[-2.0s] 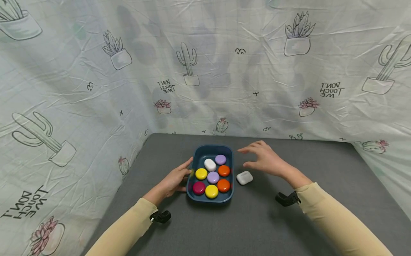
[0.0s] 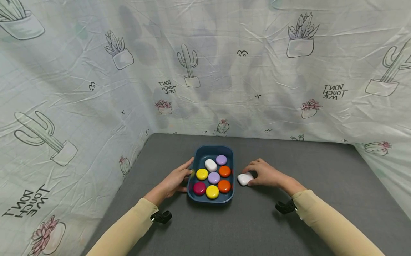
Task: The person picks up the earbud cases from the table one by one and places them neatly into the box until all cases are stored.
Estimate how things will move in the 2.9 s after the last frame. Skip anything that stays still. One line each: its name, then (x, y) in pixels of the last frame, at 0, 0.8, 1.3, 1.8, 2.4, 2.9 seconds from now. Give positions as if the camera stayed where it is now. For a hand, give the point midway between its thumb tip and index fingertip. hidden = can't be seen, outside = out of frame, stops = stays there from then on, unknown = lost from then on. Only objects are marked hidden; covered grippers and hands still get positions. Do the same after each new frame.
white rectangular earbud case: (245, 178) (248, 176) (247, 162) (233, 166) (225, 179) (222, 194)
right hand: (244, 181) (246, 178) (245, 165) (232, 169) (223, 181) (224, 181)

